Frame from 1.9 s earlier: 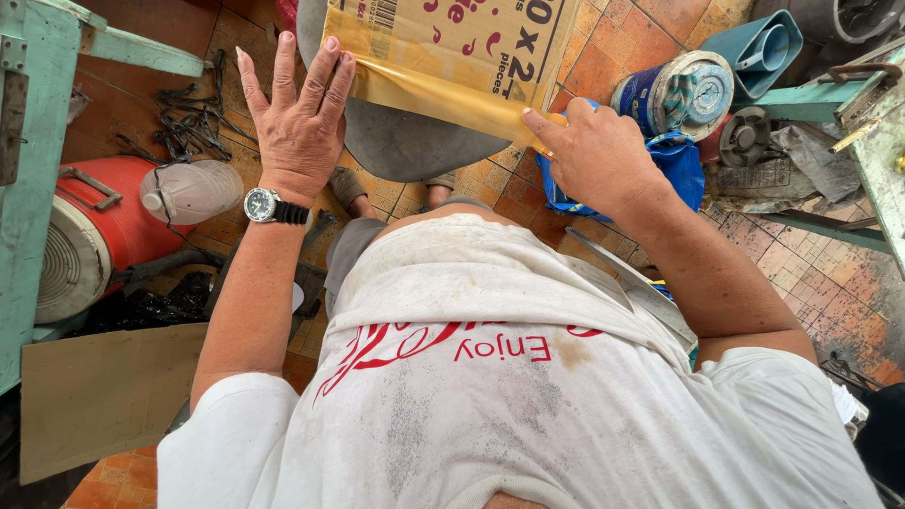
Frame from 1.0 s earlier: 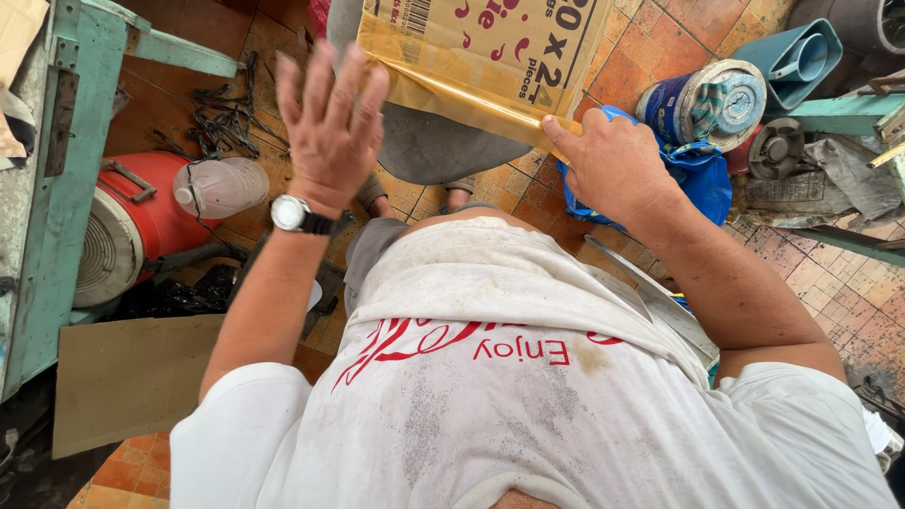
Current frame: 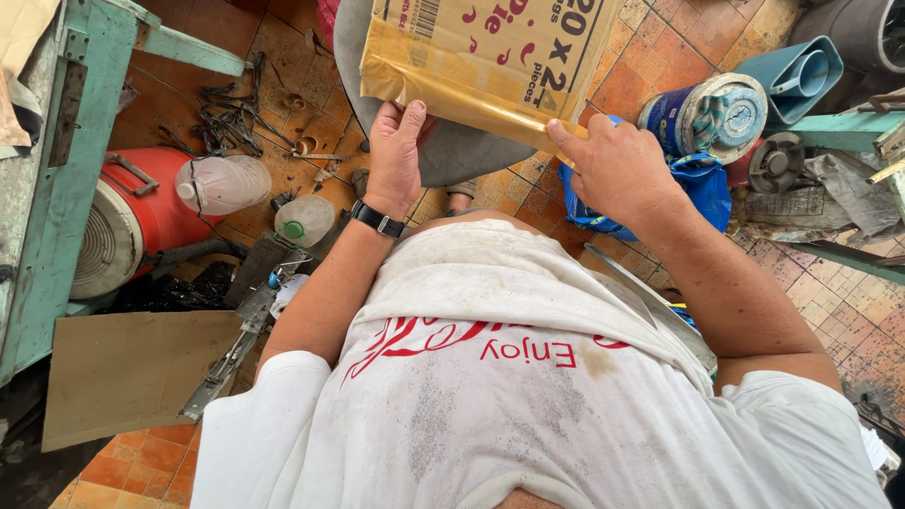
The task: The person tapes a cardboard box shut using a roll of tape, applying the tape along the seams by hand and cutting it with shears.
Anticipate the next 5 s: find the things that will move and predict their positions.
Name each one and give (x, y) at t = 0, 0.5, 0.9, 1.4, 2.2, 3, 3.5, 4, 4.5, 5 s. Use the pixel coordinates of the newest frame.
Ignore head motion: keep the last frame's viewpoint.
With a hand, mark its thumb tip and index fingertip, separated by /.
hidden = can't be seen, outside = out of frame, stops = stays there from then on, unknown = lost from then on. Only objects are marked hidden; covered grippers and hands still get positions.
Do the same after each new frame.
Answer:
roll of tan packing tape: (574, 140) (565, 140) (576, 138) (572, 138) (589, 145) (602, 146) (602, 146) (602, 146) (585, 147) (605, 149)
large metal shears: hidden hidden hidden hidden hidden hidden hidden (656, 201) (530, 228) (526, 196)
left hand: (418, 105)/(419, 98) (399, 113)/(376, 101) (519, 168)/(541, 130) (402, 117)/(366, 58) (525, 177)/(570, 121) (532, 176)/(574, 120) (543, 147)/(573, 96) (624, 130)/(649, 105) (604, 149)/(590, 134) (611, 132)/(606, 131)
right hand: (571, 168)/(552, 120) (569, 168)/(546, 120) (579, 174)/(557, 120) (575, 169)/(549, 120) (589, 174)/(599, 118) outside outside (622, 234)/(643, 203) (505, 259)/(523, 239) (502, 231)/(527, 208)

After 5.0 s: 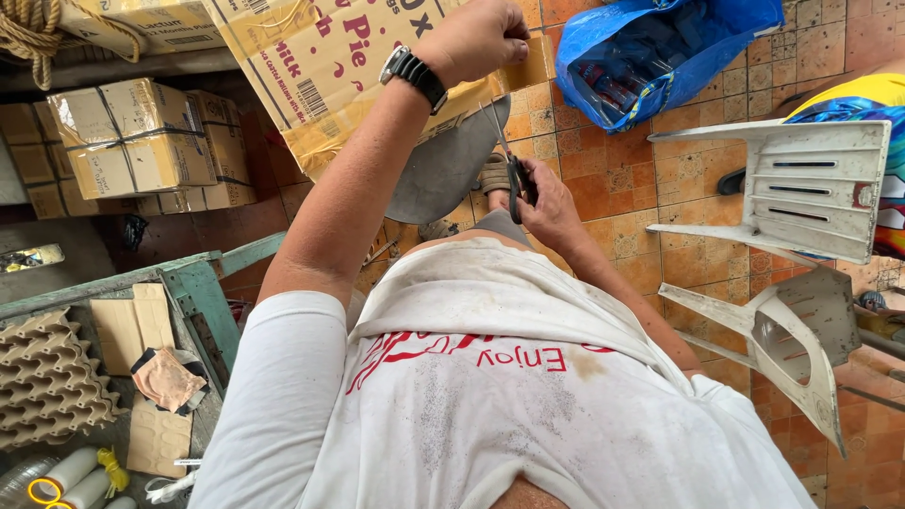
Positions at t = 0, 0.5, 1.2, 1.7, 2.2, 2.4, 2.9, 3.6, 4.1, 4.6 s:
roll of tan packing tape: (525, 65) (524, 63) (527, 57) (532, 58) (434, 82) (374, 174) (228, 386) (214, 440) stops
large metal shears: (508, 156) (500, 127) (507, 122) (504, 131) (502, 177) (513, 190) (425, 233) (280, 305) (214, 364) (204, 381)
left hand: (523, 47)/(520, 50) (519, 45)/(514, 51) (523, 37)/(517, 46) (529, 38)/(525, 45) (415, 79)/(418, 76) (349, 188)/(351, 179) (222, 400)/(217, 396) (294, 304)/(290, 283) (231, 352)/(239, 351) (204, 405)/(202, 417)
right hand: (512, 199)/(517, 164) (494, 165)/(510, 126) (502, 164)/(513, 128) (502, 173)/(511, 135) (510, 205)/(508, 165) (532, 203)/(510, 175) (515, 192)/(493, 185) (315, 287)/(286, 293) (354, 272)/(329, 261) (478, 147)/(477, 154)

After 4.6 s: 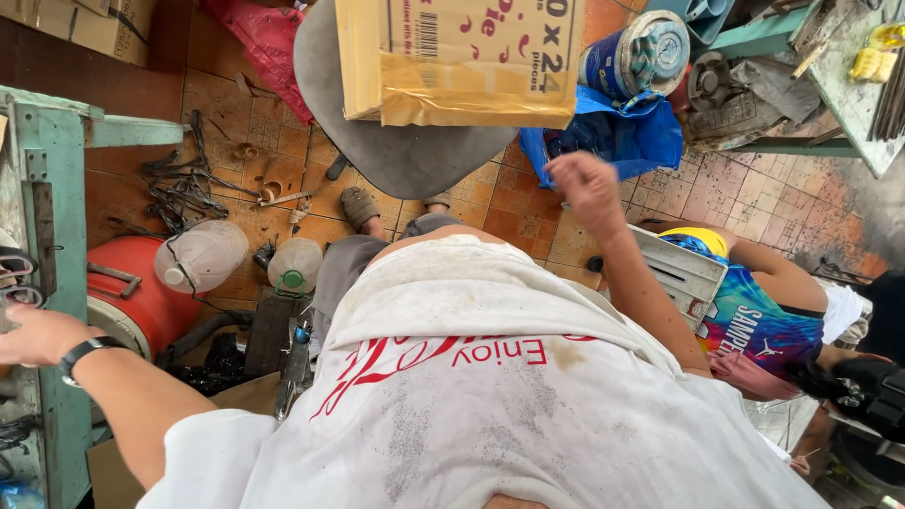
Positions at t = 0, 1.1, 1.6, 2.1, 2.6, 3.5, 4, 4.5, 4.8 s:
large metal shears: (11, 276) outside stops
left hand: (4, 310)/outside (494, 99)/(504, 67) (492, 115)/(504, 70) (479, 83)/(501, 63) (442, 86)/(469, 61) (386, 94)/(390, 67) (380, 109)/(352, 62) (370, 99)/(353, 60) (347, 102)/(341, 70)
right hand: (553, 166)/(544, 171) (547, 120)/(538, 82) (533, 126)/(521, 82) (487, 110)/(502, 72) (464, 106)/(476, 74) (439, 118)/(450, 81) (411, 110)/(420, 75) (414, 108)/(423, 73) (448, 110)/(437, 60)

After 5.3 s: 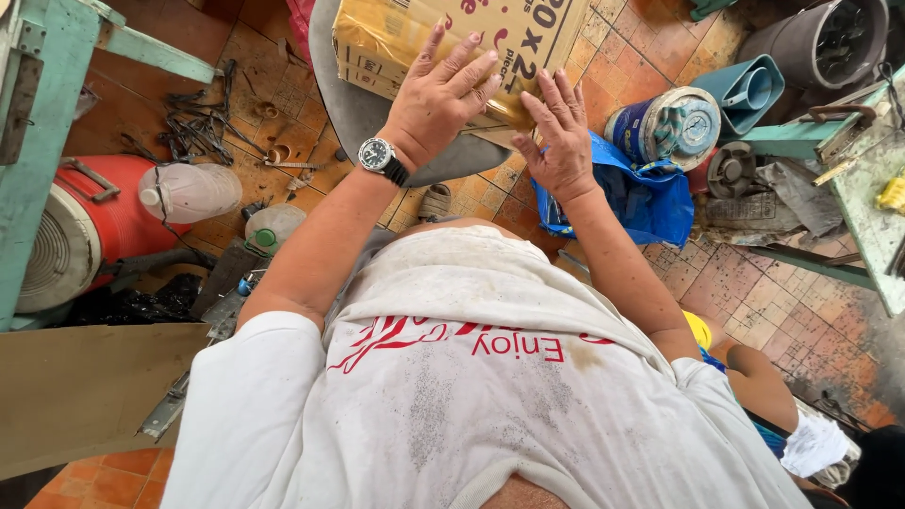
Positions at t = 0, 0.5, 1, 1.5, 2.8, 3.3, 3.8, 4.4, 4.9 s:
printed cardboard box: (464, 54) (464, 54) (464, 54) (464, 54) (464, 54) (464, 54) (464, 54) (482, 20) (494, 40)
left hand: (478, 79)/(497, 78) (479, 85)/(501, 84) (473, 84)/(500, 78) (431, 76)/(456, 71) (355, 97)/(336, 53) (372, 106)/(358, 60) (368, 84)/(343, 22) (391, 94)/(373, 29) (401, 43)/outside
right hand: (515, 134)/(522, 92) (506, 117)/(516, 97) (507, 108)/(513, 98) (500, 105)/(505, 95) (522, 84)/(532, 66) (526, 79)/(530, 60) (522, 87)/(521, 68) (637, 24)/outside outside

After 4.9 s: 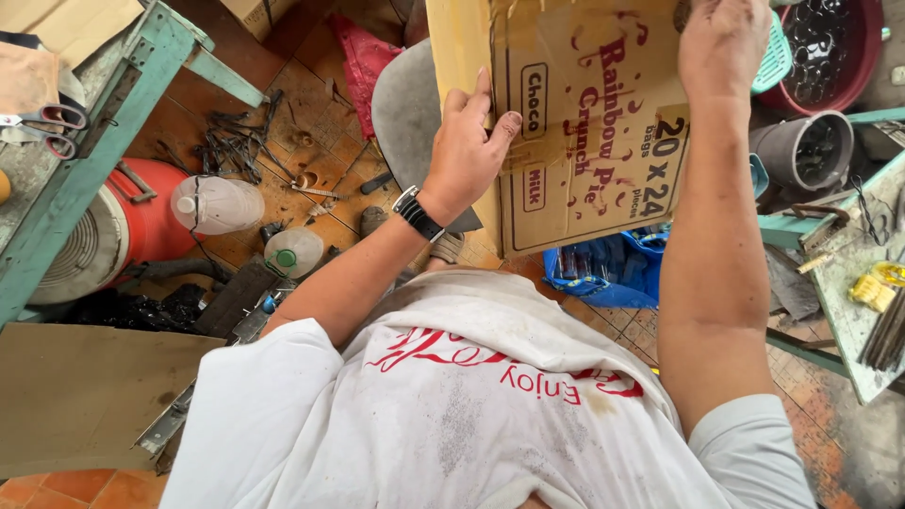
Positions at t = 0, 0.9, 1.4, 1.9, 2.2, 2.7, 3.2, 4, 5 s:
printed cardboard box: (573, 120) (566, 116) (560, 118) (560, 124) (572, 128) (566, 128) (547, 111) (503, 117) (564, 132)
roll of tan packing tape: (3, 185) (3, 185) (3, 185) (3, 185) (3, 185) (3, 185) (3, 185) outside (442, 65)
left hand: (518, 116)/(480, 71) (469, 62)/(455, 48) (457, 68)/(449, 52) (461, 69)/(452, 52) (483, 71)/(457, 51) (476, 71)/(460, 20) (469, 71)/(440, 14) (22, 198)/outside (422, 157)/(443, 139)
right hand: outside (497, 210)/(524, 136) (499, 208)/(518, 137) (504, 201)/(524, 139) (517, 209)/(533, 151) (507, 218)/(522, 156) (484, 187)/(510, 132) (458, 165)/(483, 132) (525, 163)/(529, 134)

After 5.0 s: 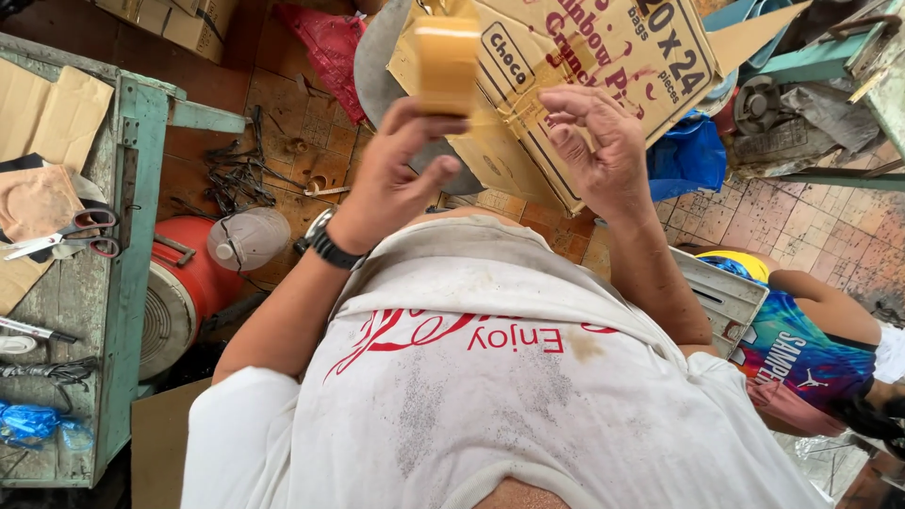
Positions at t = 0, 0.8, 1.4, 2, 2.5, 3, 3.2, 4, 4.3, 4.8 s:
roll of tan packing tape: (447, 65) (654, 107) (610, 133) (579, 141) (579, 131) (575, 135) (574, 131) (578, 136) (547, 133) (542, 182)
left hand: (455, 161)/(464, 131) (498, 119)/(510, 96) (544, 147)/(548, 117) (561, 170)/(552, 162) (545, 165)/(533, 132) (551, 158)/(558, 132) (542, 140)/(544, 120) (534, 144)/(510, 104) (540, 163)/(511, 132) (509, 192)/(534, 126)
right hand: (554, 126)/(547, 93) (663, 126)/(663, 104) (600, 177)/(591, 162) (562, 183)/(557, 165) (558, 166)/(569, 166) (547, 159)/(564, 167) (549, 165)/(559, 168) (558, 173)/(567, 168) (528, 177)/(530, 172) (547, 218)/(556, 160)

